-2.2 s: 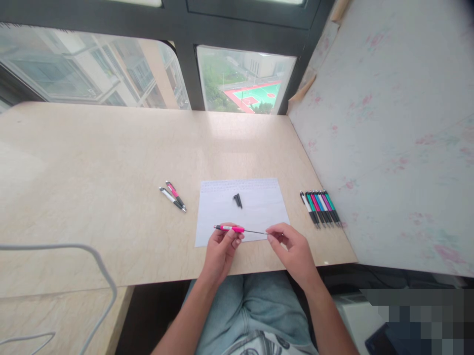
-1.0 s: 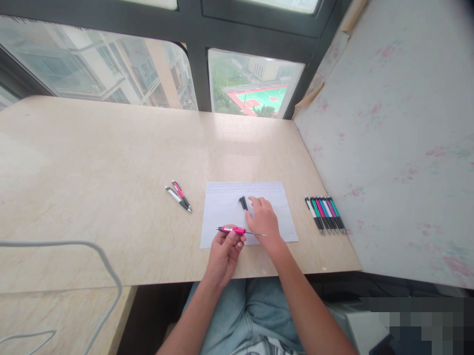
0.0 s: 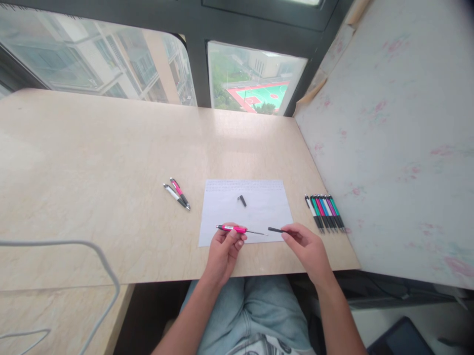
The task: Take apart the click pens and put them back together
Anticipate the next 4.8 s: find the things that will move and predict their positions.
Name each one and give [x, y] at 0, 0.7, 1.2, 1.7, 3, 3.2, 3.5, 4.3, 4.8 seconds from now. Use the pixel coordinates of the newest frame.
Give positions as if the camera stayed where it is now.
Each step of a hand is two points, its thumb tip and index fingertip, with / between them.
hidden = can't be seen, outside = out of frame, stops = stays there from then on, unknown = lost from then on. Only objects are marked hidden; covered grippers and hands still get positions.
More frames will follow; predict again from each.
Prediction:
thin black pen tube: [276, 230] [271, 236] [259, 235] [259, 236] [259, 238] [259, 236] [259, 236] [256, 236] [255, 234]
left hand: [236, 230]/[236, 228] [240, 232]/[239, 229] [241, 232]/[240, 229] [243, 235]/[243, 233] [244, 235]/[245, 234] [244, 235]/[245, 233] [244, 235]/[244, 233] [244, 235]/[245, 233] [237, 232]/[238, 231]
right hand: [283, 235]/[281, 232] [280, 240]/[277, 239] [267, 239]/[264, 239] [267, 234]/[270, 249] [267, 233]/[269, 251] [265, 235]/[264, 242] [265, 234]/[264, 243] [264, 231]/[265, 252] [244, 204]/[246, 200]

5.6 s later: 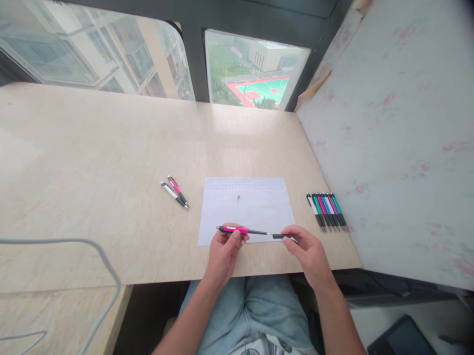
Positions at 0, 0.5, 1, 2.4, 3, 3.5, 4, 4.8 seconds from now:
pink click pen: [238, 230] [243, 233] [242, 232] [242, 230] [244, 233] [244, 232] [243, 232] [248, 241]
black rubber pen grip: [278, 236] [271, 237] [261, 234] hidden hidden hidden hidden hidden
silver pen tip cone: [238, 197] [238, 197] [238, 197] [274, 234] [269, 235] [268, 235] [269, 236] hidden
left hand: [239, 231]/[239, 229] [245, 235]/[245, 232] [242, 233]/[243, 230] [241, 232]/[241, 230] [243, 234]/[243, 232] [243, 233]/[243, 230] [242, 233]/[242, 231] [247, 237]/[253, 239]
right hand: [284, 238]/[282, 235] [274, 240]/[271, 238] [270, 234]/[262, 233] [275, 236]/[273, 233] [273, 235]/[269, 243] [271, 234]/[267, 229] [273, 235]/[271, 249] [253, 232]/[250, 210]

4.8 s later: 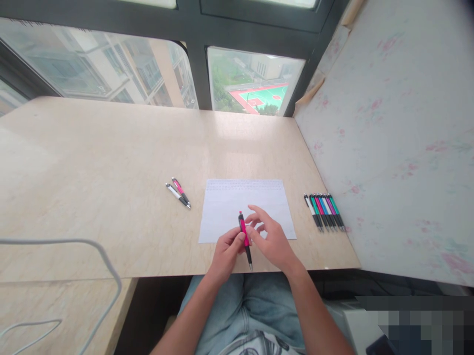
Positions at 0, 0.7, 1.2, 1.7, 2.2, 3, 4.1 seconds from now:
pink click pen: [245, 238] [262, 222] [289, 212] [290, 211] [289, 212] [288, 214] [302, 191]
left hand: [245, 234]/[251, 237] [252, 239]/[254, 239] [241, 230]/[247, 231] [242, 230]/[246, 231] [242, 230]/[246, 231] [242, 230]/[245, 230] [249, 237]/[252, 226]
right hand: [250, 229]/[248, 209] [260, 229]/[274, 199] [290, 213]/[309, 197] [290, 213]/[312, 196] [289, 214]/[306, 197] [287, 216]/[303, 199] [289, 183]/[290, 195]

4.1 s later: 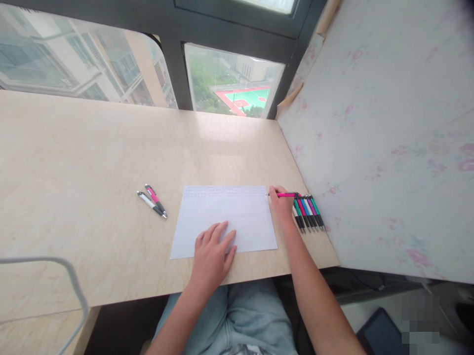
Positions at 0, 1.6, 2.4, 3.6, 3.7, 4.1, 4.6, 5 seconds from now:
pink click pen: [284, 194] [284, 197] [273, 218] [280, 216] [286, 214] [290, 211] stops
right hand: [272, 187]/[273, 199] [274, 191]/[277, 184] [267, 216]/[282, 199] [282, 223]/[283, 225] [288, 220]/[290, 222] [291, 217]/[293, 219] stops

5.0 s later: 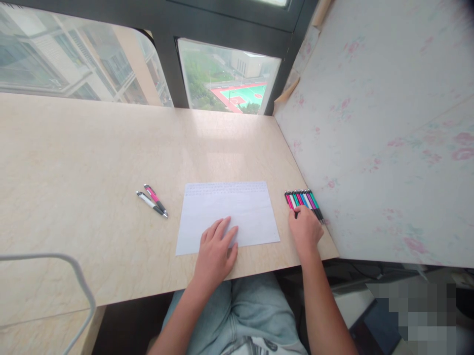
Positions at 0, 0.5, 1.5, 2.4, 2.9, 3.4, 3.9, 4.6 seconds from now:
white click pen: [151, 204] [151, 204] [143, 215] [202, 235] [207, 242] [211, 245] [210, 241] [207, 239]
left hand: [233, 244]/[238, 230] [227, 242]/[233, 231] [153, 215]/[150, 217] [212, 240]/[209, 233] [220, 247]/[216, 240] [217, 247]/[220, 244] [216, 241]/[216, 238] [212, 241]/[214, 236]
right hand: [293, 211]/[295, 212] [260, 222]/[258, 224] [256, 225]/[254, 228] [244, 236]/[238, 239] [236, 236]/[233, 253] [240, 236]/[242, 259] [236, 242]/[235, 253] [234, 242]/[233, 239]

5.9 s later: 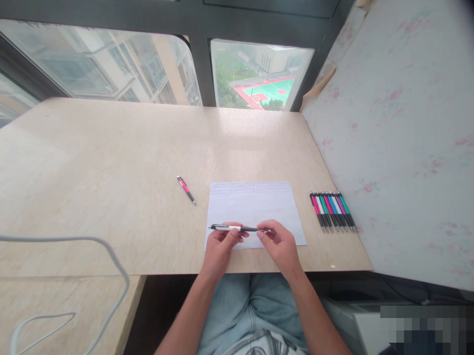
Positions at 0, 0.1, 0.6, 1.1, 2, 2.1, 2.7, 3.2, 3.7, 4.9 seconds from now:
silver pen tip cone: [259, 230] [259, 230] [263, 226] [270, 221] [248, 198] stops
black rubber pen grip: hidden hidden hidden hidden hidden hidden [244, 226] [269, 220] [251, 199] [248, 202]
left hand: [238, 229]/[241, 227] [239, 229]/[241, 227] [240, 224]/[243, 223] [235, 224]/[237, 222] [229, 225]/[232, 224] [229, 225]/[232, 224] [236, 227]/[236, 226] [234, 226]/[235, 223] [234, 227]/[235, 224] [238, 230]/[239, 229]
right hand: [260, 232]/[258, 231] [260, 232]/[259, 229] [266, 228]/[262, 226] [272, 224]/[269, 223] [250, 201]/[246, 201] [250, 202]/[246, 201] [248, 229]/[244, 225] [273, 224]/[271, 222] [255, 202]/[253, 203] [255, 234]/[252, 245]

